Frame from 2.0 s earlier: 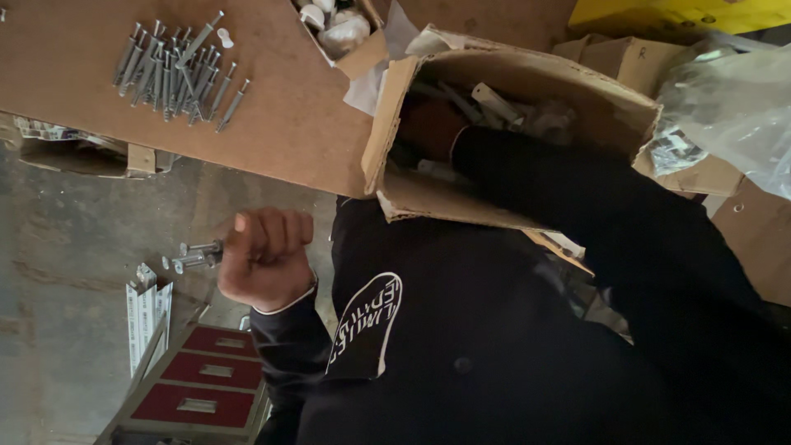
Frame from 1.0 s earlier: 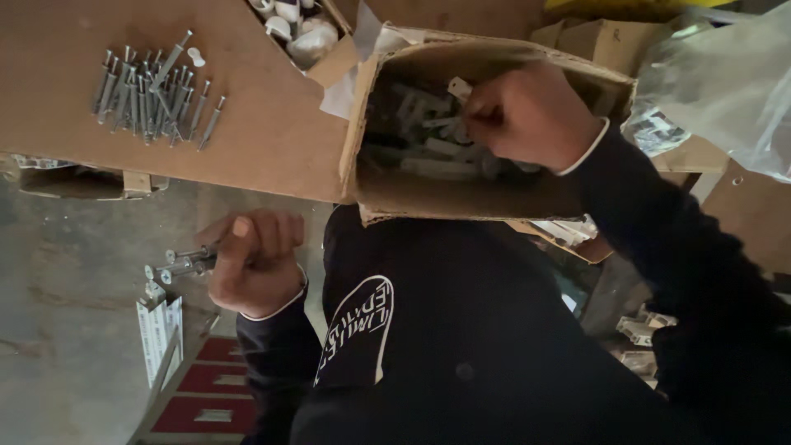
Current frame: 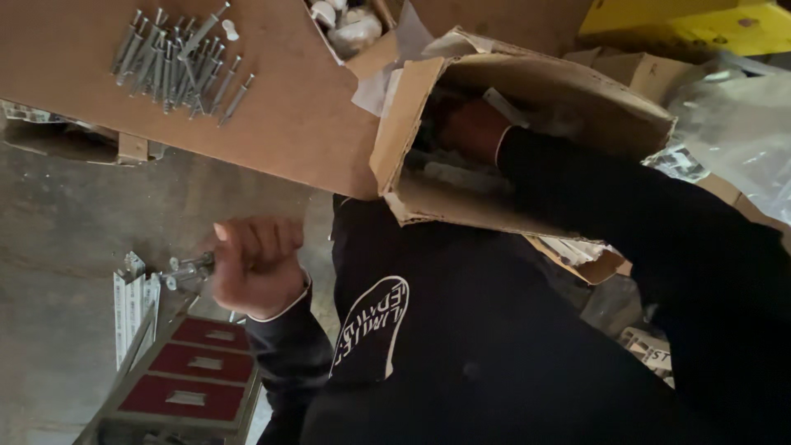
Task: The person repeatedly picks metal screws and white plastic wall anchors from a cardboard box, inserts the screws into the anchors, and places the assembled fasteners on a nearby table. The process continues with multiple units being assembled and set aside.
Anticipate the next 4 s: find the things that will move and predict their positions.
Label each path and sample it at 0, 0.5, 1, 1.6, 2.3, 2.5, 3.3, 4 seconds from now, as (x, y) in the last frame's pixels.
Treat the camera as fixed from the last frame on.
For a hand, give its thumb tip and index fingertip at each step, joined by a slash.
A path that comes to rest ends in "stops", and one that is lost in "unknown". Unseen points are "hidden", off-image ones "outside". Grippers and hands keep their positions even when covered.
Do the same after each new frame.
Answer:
bunch of screws with grey wall anchors: (195, 267) (182, 273) (174, 287) (181, 285) (422, 176) (414, 156) (396, 216) (401, 234)
open brown cardboard box of parts: (519, 138) (519, 129) (524, 115) (520, 125) (513, 147) stops
silver screw: hidden hidden hidden hidden (501, 190) (509, 182) (534, 202) (508, 200)
grey plastic wall anchor: hidden hidden hidden hidden (480, 163) (485, 157) (464, 209) (466, 229)
left hand: (223, 231)/(247, 262) (212, 237)/(238, 266) (201, 247)/(234, 277) (222, 245)/(240, 275) (480, 188)/(474, 164) (486, 176)/(479, 166) (463, 220)/(452, 228) (466, 240)/(446, 246)
right hand: (460, 141)/(453, 142) (457, 122)/(449, 112) (439, 126)/(427, 117) (450, 134)/(434, 124) (493, 212)/(499, 200) (496, 204)/(505, 190) (582, 173)/(573, 187) (560, 174)/(549, 186)

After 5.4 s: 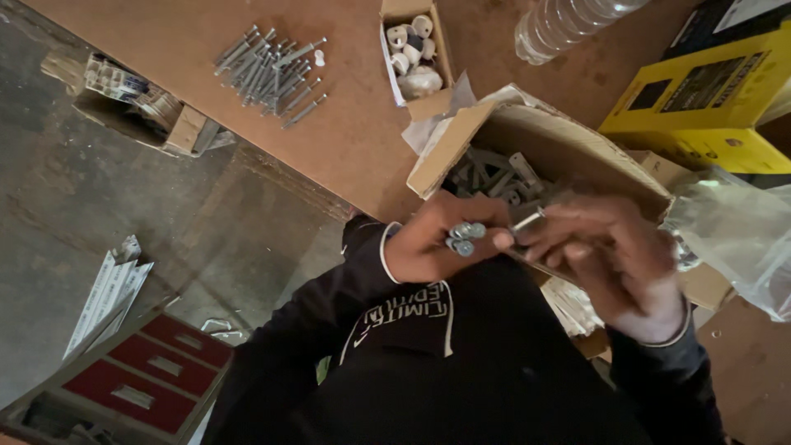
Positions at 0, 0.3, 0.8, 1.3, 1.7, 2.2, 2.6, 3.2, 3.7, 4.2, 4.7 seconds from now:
bunch of screws with grey wall anchors: (463, 237) (449, 253) (468, 269) (441, 299) (346, 262) (309, 253) (338, 259) (310, 243) (285, 236) stops
open brown cardboard box of parts: (538, 185) (538, 185) (538, 185) (538, 185) (538, 185) (533, 205) (532, 200) (531, 202) (527, 200) (536, 195) (532, 192)
silver screw: (526, 221) (514, 238) (515, 251) (492, 302) (394, 250) hidden hidden hidden hidden hidden hidden
grey plastic wall anchor: (508, 234) (497, 247) (499, 256) (470, 297) hidden hidden hidden hidden hidden hidden hidden
left hand: (508, 245)/(500, 250) (497, 252)/(480, 256) (501, 262)/(492, 262) (474, 303)/(474, 294) (394, 251)/(392, 275) (352, 250)/(342, 265) (362, 253)/(370, 296) (327, 234)/(348, 273) (301, 221)/(326, 253) (308, 235)/(316, 259) (309, 234)/(325, 259)
right hand: (556, 229)/(548, 192) (543, 223)/(533, 217) (525, 251)/(533, 241) (539, 282)/(526, 277) (512, 194)/(510, 182) (459, 175)/(453, 169) (486, 209)/(486, 206) (515, 217)/(513, 216) (499, 206)/(500, 206) (490, 198)/(492, 193) (511, 202)/(514, 188)

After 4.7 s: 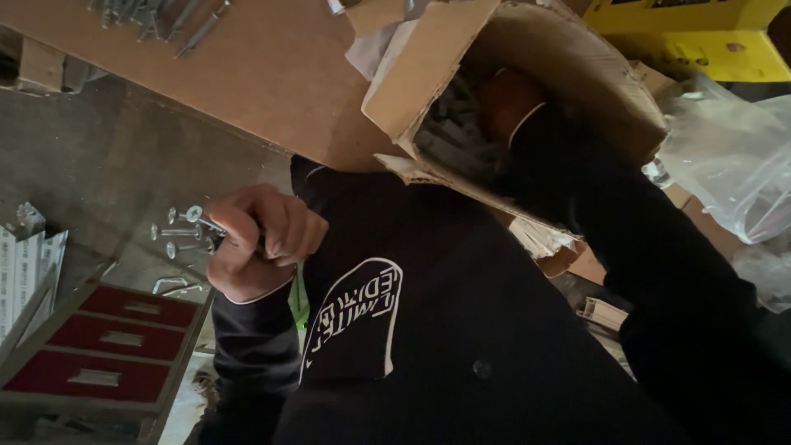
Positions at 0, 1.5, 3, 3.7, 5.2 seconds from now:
bunch of screws with grey wall anchors: (195, 232) (382, 229) (170, 201) (135, 230) (161, 199)
open brown cardboard box of parts: (514, 105) (596, 156) (504, 148) (503, 157) (508, 163)
left hand: (230, 230)/(265, 248) (443, 224)/(470, 188) (238, 177)/(226, 210) (199, 193)/(195, 227) (231, 189)/(220, 224)
right hand: (488, 116)/(490, 99) (415, 249)/(420, 226) (462, 149)/(446, 109) (466, 158)/(459, 136) (464, 200)/(441, 134)

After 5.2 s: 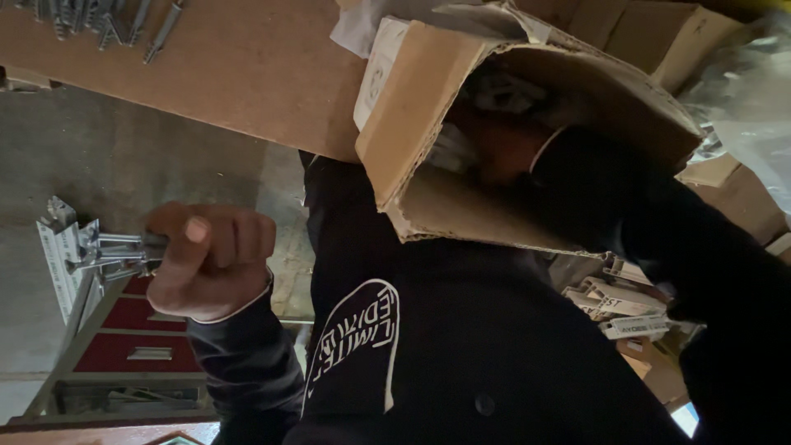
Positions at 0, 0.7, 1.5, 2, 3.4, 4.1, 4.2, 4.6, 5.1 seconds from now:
bunch of screws with grey wall anchors: (124, 255) (131, 248) (123, 246) (106, 262) (112, 272) (111, 277) (104, 276) (99, 280) (121, 264)
handful of white plastic pieces: hidden (528, 217) (552, 232) (527, 209) hidden hidden hidden hidden hidden
left hand: (199, 234)/(198, 264) (227, 242)/(216, 247) (210, 239)/(220, 258) (199, 248)/(194, 264) (196, 254)/(202, 262) (200, 259)/(202, 266) (202, 260)/(204, 263) (186, 250)/(188, 278) (167, 238)/(200, 268)
right hand: (475, 183)/(447, 106) (532, 228)/(490, 176) (549, 246)/(508, 207) (542, 198)/(508, 174) (436, 129)/(416, 110) (459, 93)/(450, 76) (448, 102)/(440, 81) (412, 136)/(403, 121) (410, 127)/(404, 116)

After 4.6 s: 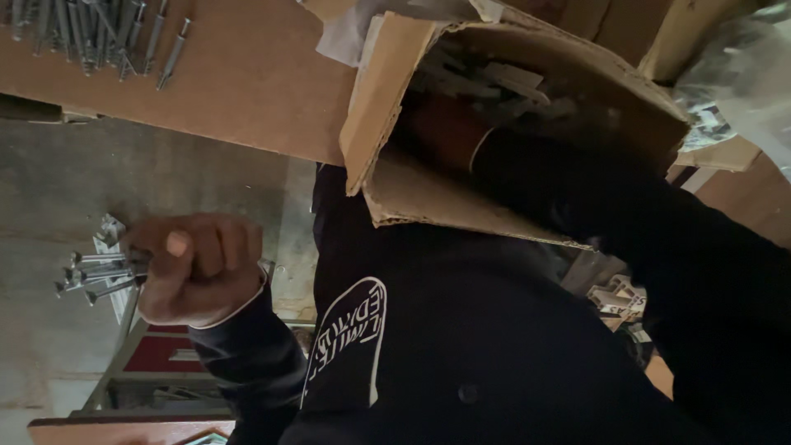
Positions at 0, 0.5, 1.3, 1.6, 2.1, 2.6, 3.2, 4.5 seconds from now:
bunch of screws with grey wall anchors: (111, 272) (129, 258) (181, 254) (183, 255) (240, 264) (166, 253) (114, 272) (121, 244)
open brown cardboard box of parts: (513, 126) (519, 127) (510, 126) (513, 153) (513, 153) (513, 153) (505, 128) (505, 131)
screw with grey wall anchor: hidden hidden hidden (428, 131) (319, 261) (225, 235) hidden hidden
left hand: (184, 245)/(191, 272) (165, 234)/(202, 263) (242, 255)/(238, 252) (266, 246)/(244, 252) (340, 306)/(303, 255) (168, 220)/(234, 237) (138, 244)/(181, 260) (164, 227)/(185, 246)
right hand: (412, 137)/(403, 123) (410, 128)/(405, 118) (416, 133)/(409, 124) (452, 114)/(443, 105) (384, 242)/(384, 229) (354, 247)/(355, 237) (431, 124)/(419, 104) (413, 166)/(395, 119)

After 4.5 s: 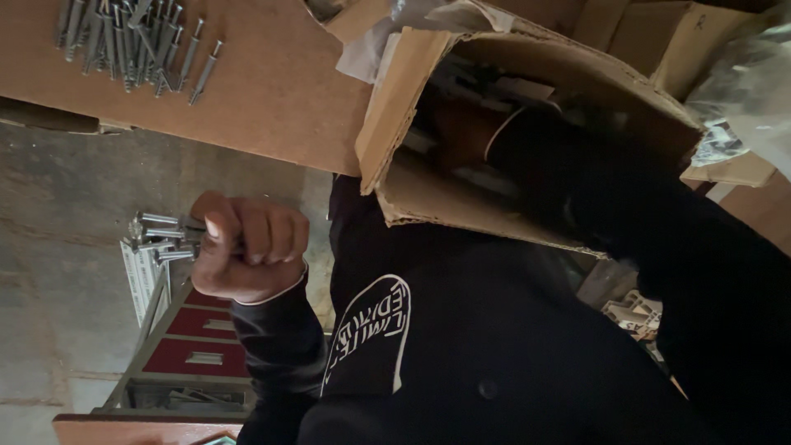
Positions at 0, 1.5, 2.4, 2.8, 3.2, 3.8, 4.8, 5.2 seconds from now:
bunch of screws with grey wall anchors: (173, 237) (161, 247) (164, 241) (162, 244) (155, 261) (158, 247) (287, 276) (269, 288)
screw with grey wall anchor: hidden hidden hidden hidden hidden hidden (377, 287) (309, 265)
left hand: (211, 222)/(227, 240) (204, 228)/(220, 250) (211, 223)/(222, 248) (207, 228)/(221, 246) (197, 245)/(214, 260) (148, 231)/(231, 248) (298, 272)/(353, 184) (265, 282)/(349, 248)
right hand: (434, 171)/(417, 125) (578, 153)/(581, 115) (573, 240)/(555, 223) (536, 170)/(539, 159) (417, 119)/(414, 117) (427, 116)/(420, 107) (442, 248)/(454, 238) (360, 287)/(381, 274)

